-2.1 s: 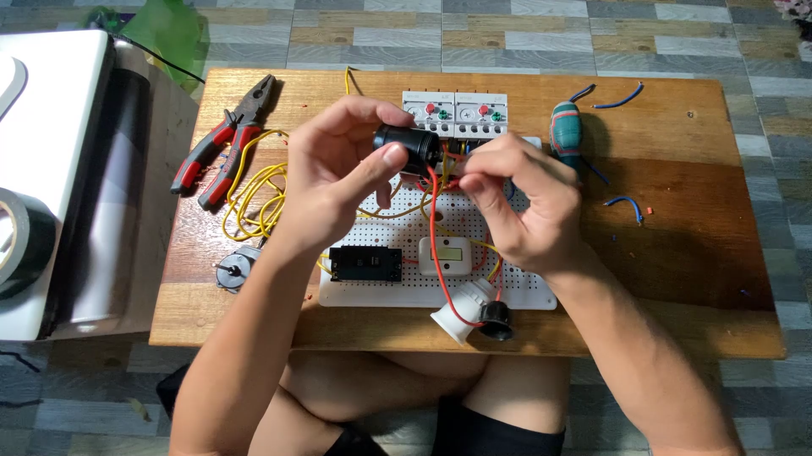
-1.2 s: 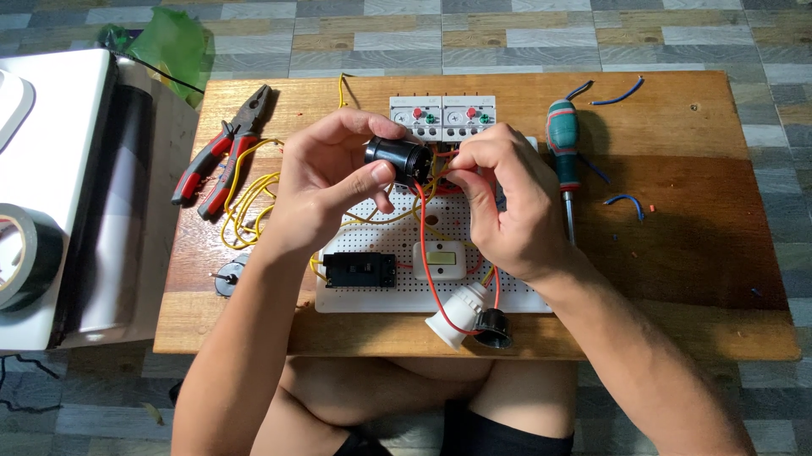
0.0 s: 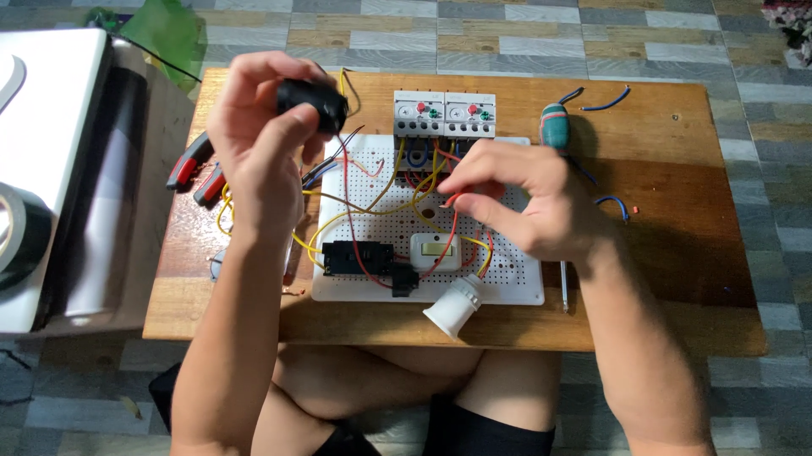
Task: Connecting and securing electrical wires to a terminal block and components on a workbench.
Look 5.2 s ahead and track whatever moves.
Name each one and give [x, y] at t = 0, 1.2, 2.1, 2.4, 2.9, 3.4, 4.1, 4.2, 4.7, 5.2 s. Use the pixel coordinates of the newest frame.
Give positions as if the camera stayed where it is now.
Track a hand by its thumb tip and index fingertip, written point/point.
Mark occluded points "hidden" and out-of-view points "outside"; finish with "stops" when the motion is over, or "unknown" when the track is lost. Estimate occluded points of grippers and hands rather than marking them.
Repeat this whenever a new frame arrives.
black lamp socket body: [312, 104] [397, 311] [380, 241] [384, 243] [392, 242] [394, 233] [407, 218] [407, 216] [373, 226] [398, 202]
black socket cap: [403, 279] [415, 300] [403, 231] [404, 233] [409, 230] [412, 223] [430, 208] [431, 205] [438, 204] [447, 186]
red wire: [378, 282] [450, 272] [433, 228] [434, 226] [435, 222] [423, 250] [406, 292] [408, 290] [415, 280] [404, 291]
left hand: [312, 113]/[302, 81] [423, 328]/[407, 299] [402, 264]/[404, 223] [398, 263]/[406, 225] [408, 259]/[410, 220] [421, 252]/[412, 216] [432, 235]/[423, 199] [437, 232]/[428, 195] [421, 219]/[422, 214] [428, 208]/[423, 197]
right hand: [455, 200]/[446, 195] [447, 216]/[444, 230] [448, 215]/[449, 224] [450, 213]/[450, 222] [447, 207]/[452, 219] [446, 208]/[441, 222] [451, 218]/[433, 186] [447, 236]/[424, 178] [428, 232]/[421, 183] [441, 205]/[437, 176]

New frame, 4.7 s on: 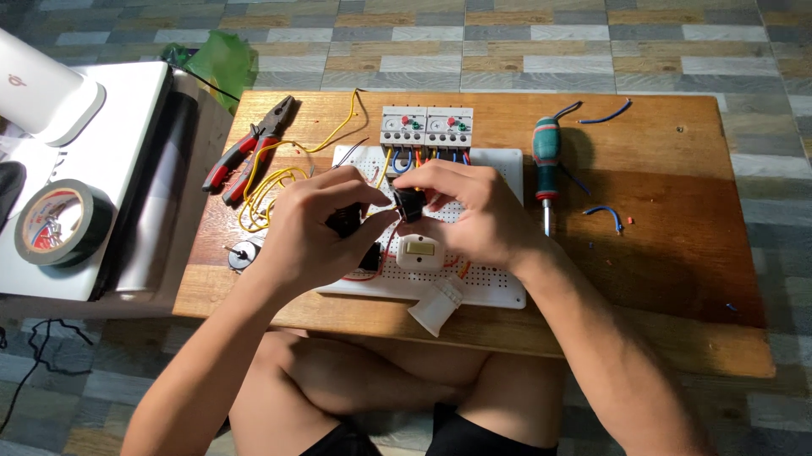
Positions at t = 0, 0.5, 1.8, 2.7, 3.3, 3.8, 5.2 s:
black lamp socket body: [345, 219] [365, 198] [352, 185] [351, 187] [348, 183] [354, 191] [355, 195]
black socket cap: [409, 204] [413, 187] [405, 169] [412, 167] stops
red wire: [382, 269] [368, 277] [352, 271] [355, 272] [364, 282] stops
left hand: [390, 215]/[389, 210] [392, 205]/[386, 195] [390, 185]/[390, 188] [390, 177]/[390, 176] [393, 191]/[393, 170] [384, 167]/[395, 170] [380, 169]/[385, 180]
right hand: [397, 228]/[389, 183] [407, 203]/[401, 176] [405, 176]/[405, 182] [409, 176]/[416, 177] [410, 170]/[408, 172] [413, 176]/[417, 174] [412, 179]/[431, 161]

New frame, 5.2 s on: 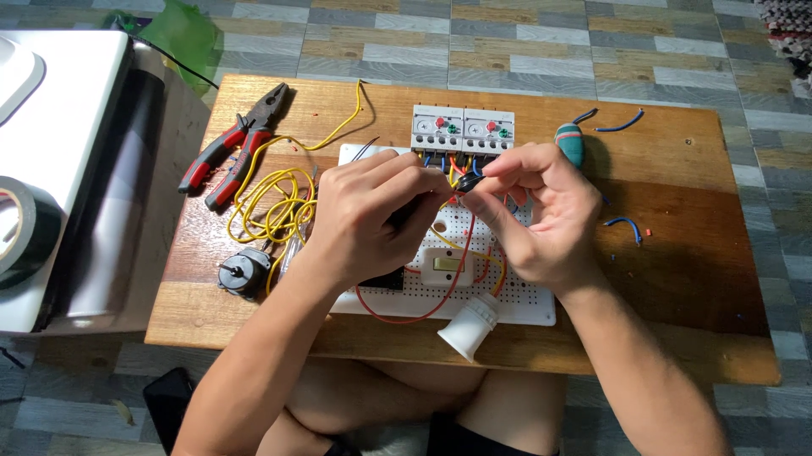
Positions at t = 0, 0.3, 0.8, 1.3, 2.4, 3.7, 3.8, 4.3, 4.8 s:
left hand: [435, 183]/[444, 198] [436, 184]/[448, 200] [440, 191]/[446, 199] [443, 193]/[452, 195] [438, 197]/[442, 195] [438, 197]/[452, 199] [442, 200]/[457, 202] [439, 196]/[454, 201] [445, 202]/[444, 211]
right hand: [464, 193]/[487, 174] [461, 198]/[483, 175] [458, 186]/[455, 194] [465, 188]/[458, 193] [468, 185]/[466, 194] [465, 193]/[458, 203] [464, 194]/[461, 204] [459, 196]/[459, 204] [471, 192]/[451, 202]

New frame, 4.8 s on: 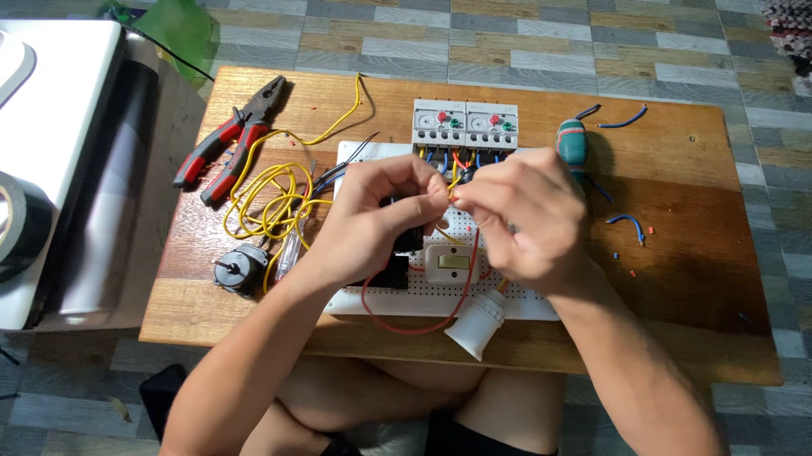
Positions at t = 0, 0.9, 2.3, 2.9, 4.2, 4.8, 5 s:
black lamp socket body: [405, 225] [408, 229] [423, 178] [425, 168] [422, 165] [426, 168] [429, 168]
red wire: [421, 331] [424, 320] [443, 321] [446, 319] [452, 327] stops
left hand: [445, 200]/[444, 210] [446, 201]/[464, 210] [414, 159]/[429, 128] [420, 158]/[427, 127] [407, 148]/[416, 133] [417, 157]/[418, 136] [418, 160]/[417, 140]
right hand: [473, 190]/[452, 201] [473, 179]/[470, 185] [479, 174]/[467, 182] [473, 176]/[468, 184] [464, 179]/[468, 185] [469, 177]/[474, 187] [472, 175]/[477, 187]

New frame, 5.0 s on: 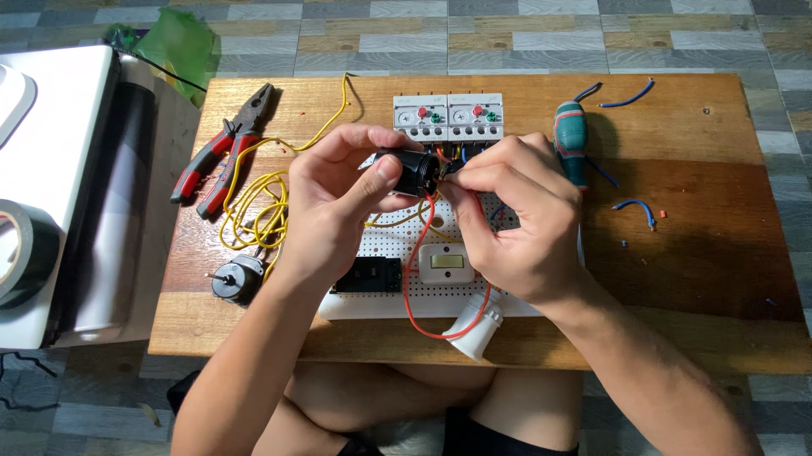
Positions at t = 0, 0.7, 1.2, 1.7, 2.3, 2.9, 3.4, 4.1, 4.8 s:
black lamp socket body: [407, 172] [415, 181] [421, 187] [426, 192] [422, 182] [428, 191] [429, 185] [411, 191] [408, 197]
red wire: [443, 337] [487, 328] [498, 326] [503, 329] [492, 334] [495, 337] [499, 336] [470, 346] [464, 342]
left hand: [394, 166]/[394, 144] [409, 189]/[399, 160] [413, 196]/[404, 170] [423, 210]/[402, 186] [418, 196]/[408, 169] [424, 204]/[411, 180] [428, 203]/[421, 176] [437, 209]/[438, 184] [421, 214]/[429, 190]
right hand: [451, 177]/[457, 190] [450, 180]/[465, 195] [465, 178]/[475, 192] [467, 189]/[473, 192] [458, 182]/[464, 179] [479, 182]/[475, 187] [479, 183]/[483, 188] [455, 197]/[456, 203] [448, 204]/[445, 212]

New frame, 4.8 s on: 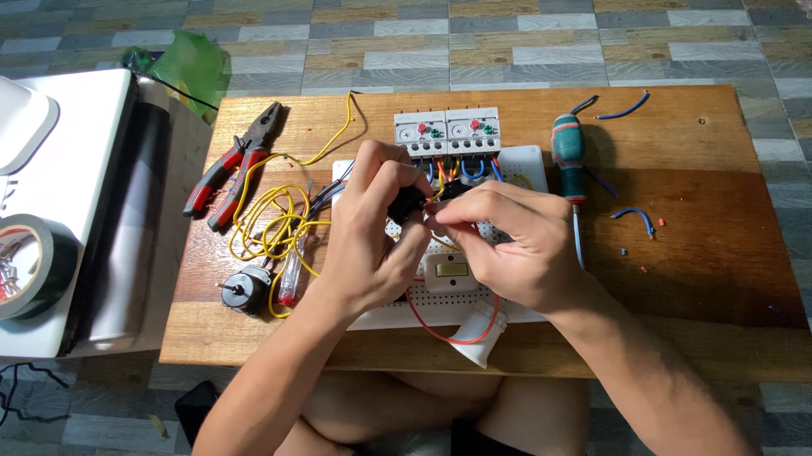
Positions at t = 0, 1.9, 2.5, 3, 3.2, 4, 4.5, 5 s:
black lamp socket body: [405, 203] [379, 196] [365, 188] [364, 185] [363, 184] [359, 182] [360, 180] [344, 177]
red wire: [459, 342] [443, 343] [442, 336] stops
green and red screwdriver: [574, 198] hidden [620, 174] [607, 182] [610, 180] [596, 188] [595, 184] [580, 167]
left hand: [417, 219]/[424, 197] [396, 210]/[388, 171] [383, 201]/[373, 163] [380, 195]/[368, 164] [379, 193]/[367, 163] [375, 189]/[361, 156] [376, 186]/[362, 157] [366, 190]/[347, 156]

